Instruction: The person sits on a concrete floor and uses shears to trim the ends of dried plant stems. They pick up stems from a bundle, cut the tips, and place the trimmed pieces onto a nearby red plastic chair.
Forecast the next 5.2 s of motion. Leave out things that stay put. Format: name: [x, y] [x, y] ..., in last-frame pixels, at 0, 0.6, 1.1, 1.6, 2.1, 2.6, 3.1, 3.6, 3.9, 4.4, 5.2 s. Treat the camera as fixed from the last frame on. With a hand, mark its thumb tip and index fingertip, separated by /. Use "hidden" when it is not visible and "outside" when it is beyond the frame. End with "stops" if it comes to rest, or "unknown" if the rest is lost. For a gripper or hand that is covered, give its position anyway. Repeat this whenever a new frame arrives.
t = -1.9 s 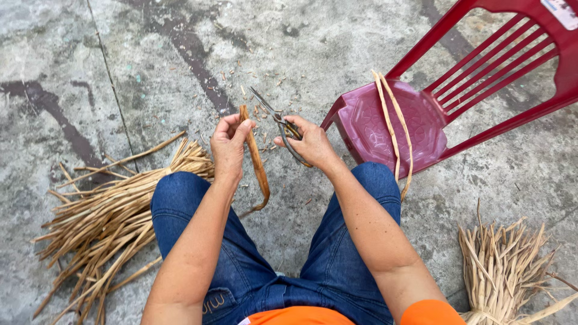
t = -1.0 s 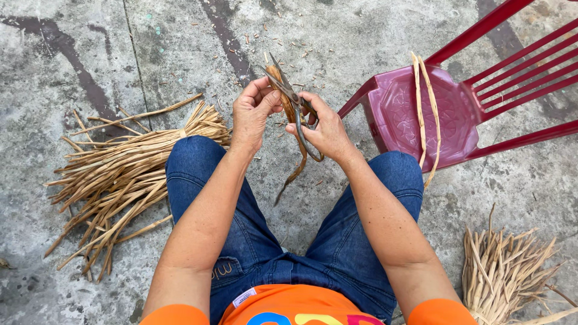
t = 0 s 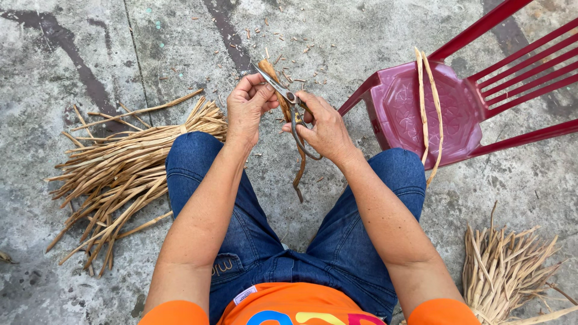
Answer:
metal shears: [291, 99] [293, 99] [297, 102] [295, 99] [290, 100] [290, 100] [293, 99] [297, 107] [282, 138] [305, 113] [465, 87]
dried plant stem: [298, 140] [295, 132] [295, 143] [288, 137] [288, 145] [286, 144] [286, 142] [283, 131] [271, 124] [288, 94] [451, 92]
left hand: [269, 84]/[269, 78] [274, 85]/[272, 76] [274, 87]/[279, 71] [270, 83]/[272, 75] [269, 83]/[270, 79] [270, 82]/[271, 79] [277, 87]/[277, 83] [272, 84]/[275, 73] [234, 68]/[233, 56] [207, 65]/[207, 51] [236, 77]/[238, 69]
right hand: [284, 129]/[298, 91] [289, 124]/[300, 96] [291, 119]/[290, 103] [283, 126]/[299, 91] [278, 129]/[296, 90] [278, 130]/[297, 94] [279, 126]/[300, 92] [283, 128]/[290, 106] [270, 148]/[275, 126] [290, 117]/[299, 92] [461, 104]/[467, 98]

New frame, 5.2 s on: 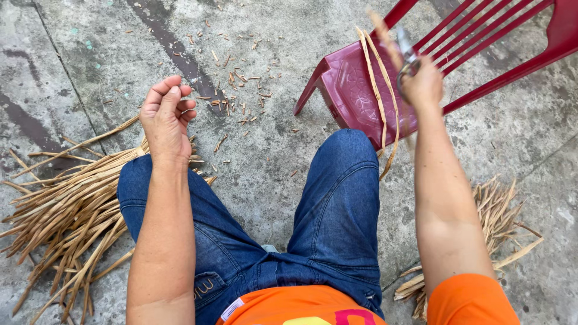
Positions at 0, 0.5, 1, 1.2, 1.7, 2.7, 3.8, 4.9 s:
metal shears: [408, 59] [363, 48] [284, 87] [283, 94] [279, 84] [317, 68] [288, 72] [253, 99]
dried plant stem: [397, 65] [396, 74] [395, 84] stops
dried plant stem: hidden hidden hidden hidden [164, 171] [275, 125] [252, 154] [247, 133]
left hand: [176, 89]/[176, 80] [99, 80]/[92, 71] [163, 195]/[154, 196] [177, 207]/[157, 201] [163, 187]/[164, 184] [278, 123]/[279, 112] [260, 103]/[256, 95] [213, 81]/[213, 69]
right hand: [407, 76]/[412, 69] [349, 57]/[358, 42] [282, 108]/[287, 91] [281, 113]/[287, 94] [279, 106]/[284, 87] [292, 78]/[299, 61] [273, 92]/[277, 68] [247, 129]/[253, 88]

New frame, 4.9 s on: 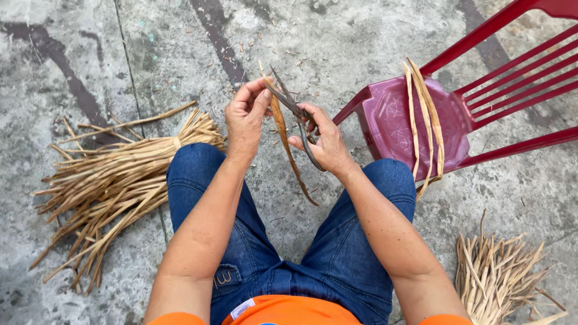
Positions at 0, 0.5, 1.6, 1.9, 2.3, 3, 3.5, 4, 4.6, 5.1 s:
metal shears: [299, 114] [293, 112] [293, 114] [300, 112] [282, 134] [466, 83] [456, 121] [455, 123] [353, 112] [312, 120]
dried plant stem: [286, 144] [292, 149] [291, 151] [287, 149] [274, 139] [411, 115] [457, 167] [453, 119] [436, 126] [436, 126]
left hand: [267, 92]/[269, 80] [270, 95]/[269, 84] [270, 95]/[271, 88] [269, 94]/[271, 84] [229, 81]/[229, 71] [159, 81]/[160, 72] [170, 87]/[170, 80] [126, 89]/[123, 82] [192, 191]/[184, 179] [200, 185]/[193, 174]
right hand: [288, 140]/[301, 104] [282, 138]/[296, 100] [285, 140]/[297, 107] [287, 136]/[298, 110] [275, 155]/[277, 131] [466, 48]/[443, 47] [454, 126]/[453, 124] [453, 131]/[458, 123] [352, 131]/[353, 112] [314, 137]/[317, 118]

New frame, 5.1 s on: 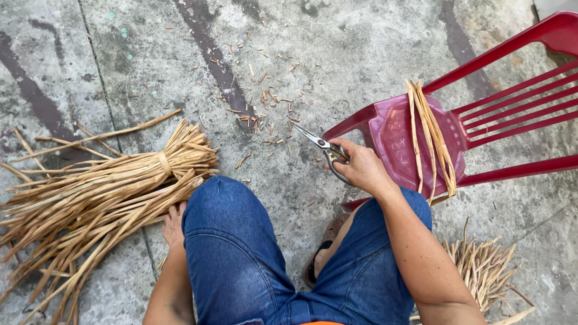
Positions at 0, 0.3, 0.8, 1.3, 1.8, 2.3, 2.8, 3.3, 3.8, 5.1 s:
metal shears: [326, 146] [321, 146] [313, 137] [328, 124] [348, 120] [345, 126] [341, 129] [337, 134] [322, 141] [313, 148]
dried plant stem: hidden [177, 195] [169, 178] [255, 117] [305, 206] [297, 176] [303, 190] [308, 189] stops
left hand: [194, 209]/[186, 196] [194, 203]/[189, 199] [170, 187]/[168, 183] [255, 124]/[264, 116] [326, 157]/[321, 154] [303, 130]/[304, 123] [298, 136]/[297, 122] [290, 127]/[296, 114] [290, 127]/[289, 111] [288, 127]/[289, 119]
right hand: [330, 166]/[331, 144] [326, 164]/[327, 142] [319, 155]/[321, 133] [315, 146]/[327, 123] [329, 137]/[337, 119] [330, 140]/[332, 116] [324, 146]/[329, 119] [317, 151]/[328, 118] [308, 172]/[326, 131] [300, 180]/[317, 137]

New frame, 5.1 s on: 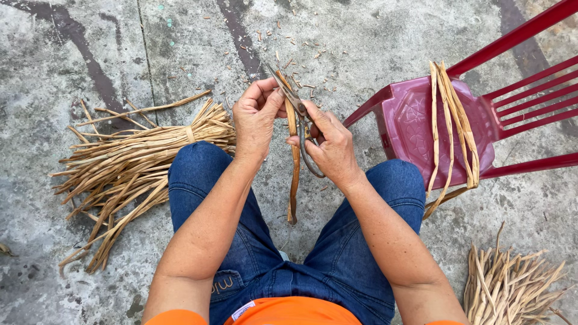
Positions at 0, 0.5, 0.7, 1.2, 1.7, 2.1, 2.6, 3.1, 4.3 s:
metal shears: [300, 109] [300, 109] [301, 110] [301, 108] [305, 109] [281, 151] [294, 124] outside [487, 106]
dried plant stem: [295, 153] [292, 152] [292, 153] [292, 151] [291, 151] [262, 129] [253, 104] [518, 119] [467, 137]
left hand: [279, 89]/[281, 82] [279, 90]/[281, 81] [278, 90]/[281, 82] [283, 93]/[285, 85] [282, 93]/[283, 79] [218, 68]/[214, 54] [134, 72]/[127, 52] [172, 68]/[160, 51] [168, 66]/[161, 52]
right hand: [287, 141]/[303, 98] [290, 140]/[304, 99] [290, 139]/[304, 100] [289, 139]/[306, 98] [292, 134]/[306, 101] [269, 162]/[269, 135] [281, 139]/[291, 108] outside [475, 120]/[490, 108]

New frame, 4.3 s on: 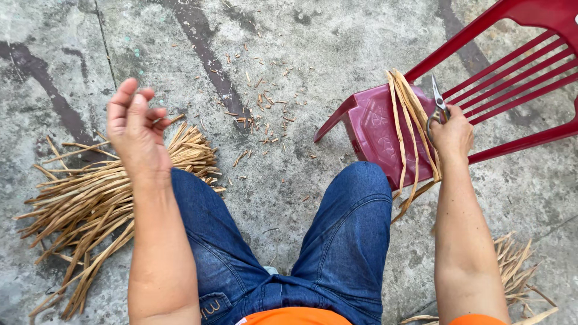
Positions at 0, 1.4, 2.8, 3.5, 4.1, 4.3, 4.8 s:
metal shears: [440, 107] [285, 133] [288, 123] [284, 107] [287, 99] [269, 113] [253, 111]
dried plant stem: [428, 135] [436, 146] stops
dried plant stem: hidden [176, 179] [233, 143] [243, 162] [249, 148] [261, 156] [258, 166]
left hand: [138, 95]/[130, 83] [177, 197]/[174, 194] [233, 97]/[232, 83] [233, 100]/[234, 94] [253, 108]/[244, 95] [244, 103]/[241, 96] [232, 105]/[229, 93]
right hand: [431, 120]/[443, 108] [284, 152]/[290, 135] [284, 142]/[290, 123] [274, 129]/[283, 106] [271, 119]/[278, 102] [255, 128]/[258, 107] [240, 132]/[246, 108]

